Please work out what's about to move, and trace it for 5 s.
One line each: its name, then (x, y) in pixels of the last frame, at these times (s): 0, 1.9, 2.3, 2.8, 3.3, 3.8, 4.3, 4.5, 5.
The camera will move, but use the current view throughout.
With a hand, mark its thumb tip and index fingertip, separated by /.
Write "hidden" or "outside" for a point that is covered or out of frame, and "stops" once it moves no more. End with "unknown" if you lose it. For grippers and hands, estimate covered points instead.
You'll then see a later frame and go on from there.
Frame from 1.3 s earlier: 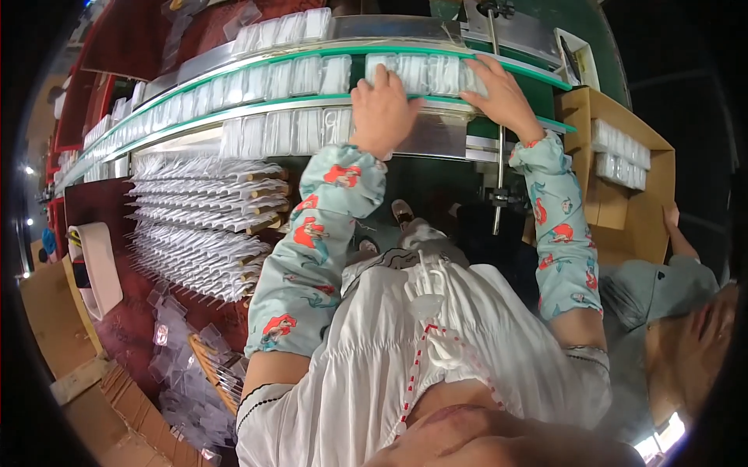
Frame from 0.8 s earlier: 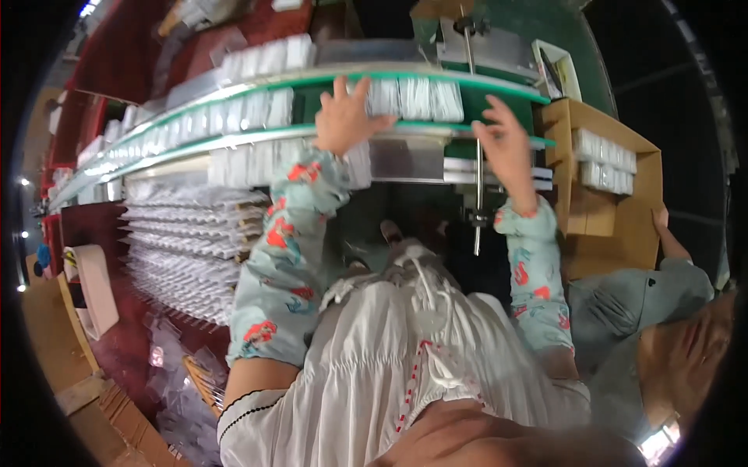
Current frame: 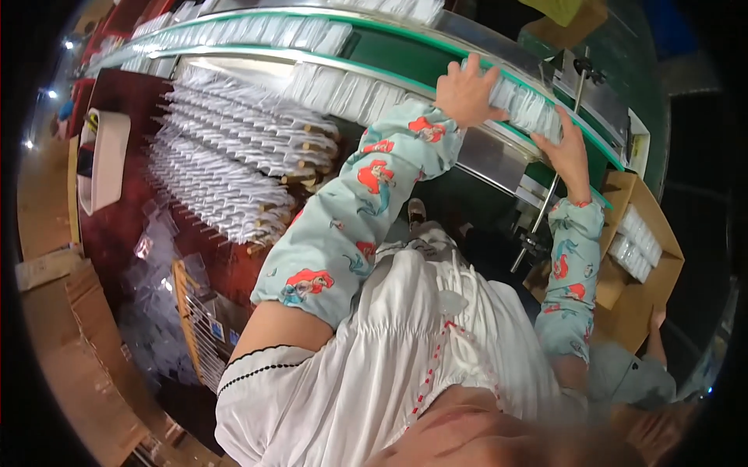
row of filled floss pick boxes: (348, 96) (394, 108) (447, 131) (516, 90) (477, 83) hidden hidden hidden hidden
left hand: (502, 119)/(494, 75) (311, 126)/(311, 66) (419, 155)/(425, 91) (503, 108)/(490, 61) (513, 145)/(498, 118) (362, 197)/(351, 189) (377, 302)/(370, 294) (383, 298)/(373, 290) (358, 214)/(346, 212)
right hand: (536, 134)/(557, 106) (412, 160)/(420, 113) (478, 183)/(500, 133) (543, 130)/(550, 101) (507, 114)/(500, 84) (314, 180)/(303, 190) (296, 190)/(287, 181) (211, 189)/(189, 174) (230, 102)/(226, 98)

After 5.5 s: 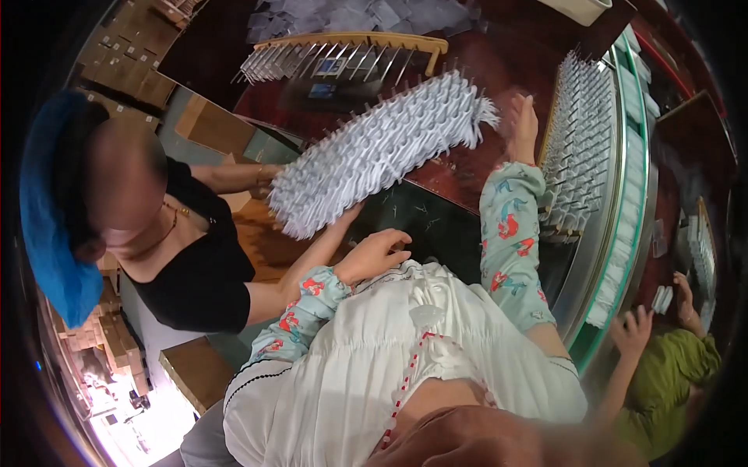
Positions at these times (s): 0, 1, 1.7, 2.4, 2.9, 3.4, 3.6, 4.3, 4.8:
wooden rack with metal prongs: (345, 58) (451, 22) (445, 35) (457, 38) (449, 35) stops
clear hinged plastic box: hidden hidden hidden hidden (518, 89) (452, 83) (399, 69) (389, 66) (415, 61)
bunch of white floss picks: hidden hidden hidden hidden hidden (422, 27) (422, 27) (423, 51) (408, 67)
left hand: (408, 255)/(409, 240) outside (374, 2)/(370, 3) (373, 9)/(375, 10) (376, 48)/(381, 50) (370, 60)/(362, 49) (370, 60)/(366, 56) (388, 69)/(399, 74) (408, 53)/(421, 61)
right hand: (529, 96)/(518, 92) (505, 35)/(507, 33) (518, 53)/(516, 50) (502, 39)/(506, 40) (520, 97)/(523, 100) (460, 90)/(467, 79) (412, 75)/(416, 59) (421, 56)/(425, 44) (419, 71)/(413, 60)

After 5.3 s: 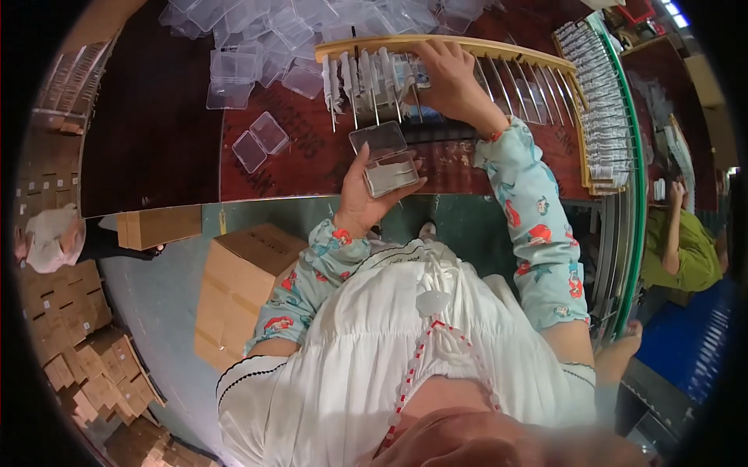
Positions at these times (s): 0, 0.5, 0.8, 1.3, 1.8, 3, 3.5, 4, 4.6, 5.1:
clear hinged plastic box: (385, 159) (422, 154) (449, 171) (486, 175) (504, 191) hidden hidden hidden hidden hidden
clear hinged plastic box: hidden hidden hidden hidden hidden hidden hidden (391, 226) (362, 169) (260, 227)
bunch of white floss picks: (390, 176) (422, 174) (447, 191) (483, 192) (504, 192) hidden hidden hidden hidden hidden
bunch of white floss picks: (404, 74) (427, 168) (458, 188) (492, 189) (516, 189) hidden hidden hidden hidden hidden
bunch of white floss picks: hidden hidden hidden hidden hidden (390, 75) (390, 75) (389, 74) (361, 188) (259, 253)
left hand: (362, 143)/(402, 145) (391, 129)/(438, 140) (425, 145)/(461, 152) (449, 142)/(495, 166) (504, 204)/(494, 182) (512, 230)/(511, 218) (304, 199)/(309, 181) (391, 249)/(401, 225) (330, 159)/(372, 158) (240, 232)/(266, 205)
right hand: (412, 90)/(407, 51) (434, 182)/(439, 148) (456, 198)/(467, 152) (501, 164)/(502, 144) (517, 197)/(516, 178) (612, 205)/(614, 197) (454, 128)/(453, 120) (386, 96)/(396, 76) (395, 174)/(395, 172) (119, 201)/(84, 192)

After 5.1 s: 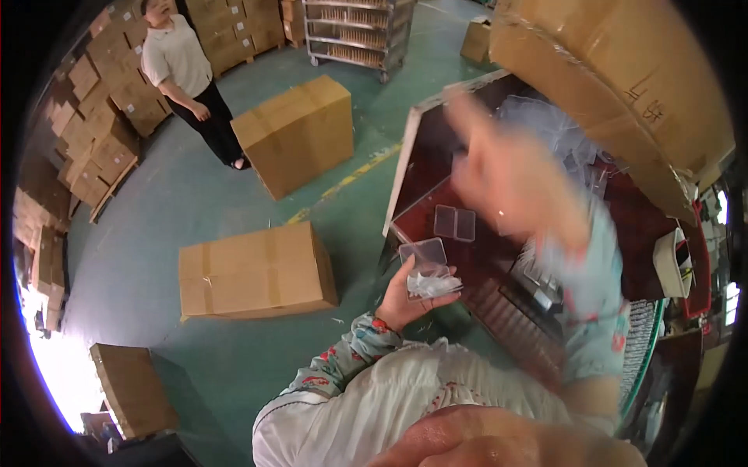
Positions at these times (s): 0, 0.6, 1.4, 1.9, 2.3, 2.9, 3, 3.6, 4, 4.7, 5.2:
clear hinged plastic box: (428, 269) (442, 290) (557, 327) (572, 332) (573, 337) (569, 321) (571, 322) (592, 353) (595, 376) (602, 395) (612, 422)
bunch of white floss picks: (434, 285) (419, 309) (515, 332) (519, 339) (519, 337) (518, 334) (521, 333) (537, 356) (552, 373) hidden hidden
bunch of white floss picks: hidden hidden (557, 275) (552, 265) (552, 265) (555, 275) (561, 278) (524, 352) (535, 368) hidden hidden
left hand: (412, 255)/(447, 261) (399, 277)/(423, 292) (490, 291)/(516, 311) (514, 305)/(524, 323) (517, 312)/(524, 328) (508, 295)/(521, 325) (509, 292)/(523, 321) (533, 319)/(538, 343) (541, 329)/(545, 362) (561, 387)/(560, 376) (571, 404)/(573, 398)
right hand: (478, 161)/(465, 113) (505, 320)/(507, 304) (558, 289)/(573, 268) (520, 338)/(544, 320) (509, 338)/(529, 323) (554, 289)/(565, 268) (555, 291)/(567, 272) (516, 366)/(538, 344) (538, 380)/(548, 367) (562, 391)/(561, 382) (572, 410)/(575, 403)

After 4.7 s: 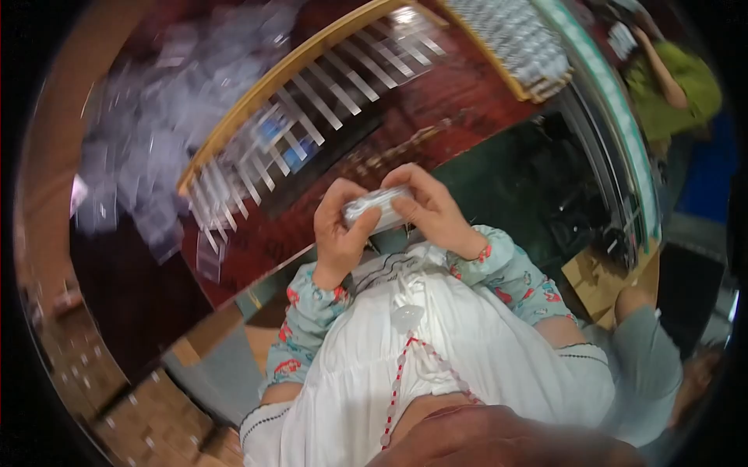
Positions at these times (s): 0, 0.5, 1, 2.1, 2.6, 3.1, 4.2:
clear hinged plastic box: (378, 210) (439, 185) (609, 124) (600, 110) stops
clear hinged plastic box: (409, 49) (409, 49) (409, 49) (298, 268) (295, 239) (294, 223) (272, 235)
bunch of white floss picks: hidden hidden hidden (227, 176) (284, 227) (294, 243) (288, 245)
left hand: (376, 211)/(364, 196) (430, 180)/(428, 163) (435, 187)/(439, 174) (312, 274)/(285, 241) (268, 242)/(293, 227) (257, 227)/(294, 210) (245, 231)/(277, 214)
right hand: (390, 203)/(383, 185) (445, 180)/(440, 160) (594, 116)/(612, 117) (268, 199)/(266, 185) (298, 227)/(280, 214) (304, 241)/(270, 235) (283, 257)/(267, 229)

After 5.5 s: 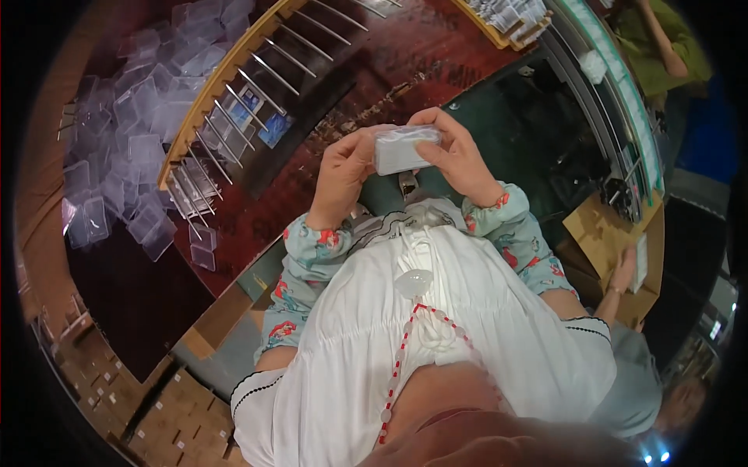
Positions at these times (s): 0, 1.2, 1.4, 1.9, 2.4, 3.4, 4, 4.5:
clear hinged plastic box: (406, 149) (540, 107) (635, 101) (590, 66) (562, 89) stops
clear hinged plastic box: (203, 248) (203, 248) (203, 248) (203, 248) (231, 240) (259, 229) (261, 218) (246, 229)
bunch of white floss picks: hidden hidden hidden hidden (205, 149) (267, 195) (281, 217) (266, 230)
left hand: (372, 134)/(390, 136) (476, 108)/(474, 87) (468, 125)/(472, 103) (280, 208)/(264, 199) (255, 250)/(228, 247) (241, 229)/(266, 210) (237, 215)/(270, 194) (224, 233)/(253, 208)
right hand: (414, 146)/(409, 125) (503, 102)/(501, 96) (603, 94)/(612, 92) (553, 56)/(564, 56) (257, 240)/(225, 232) (267, 206)/(249, 197) (271, 224)/(240, 223) (199, 160)/(178, 151)

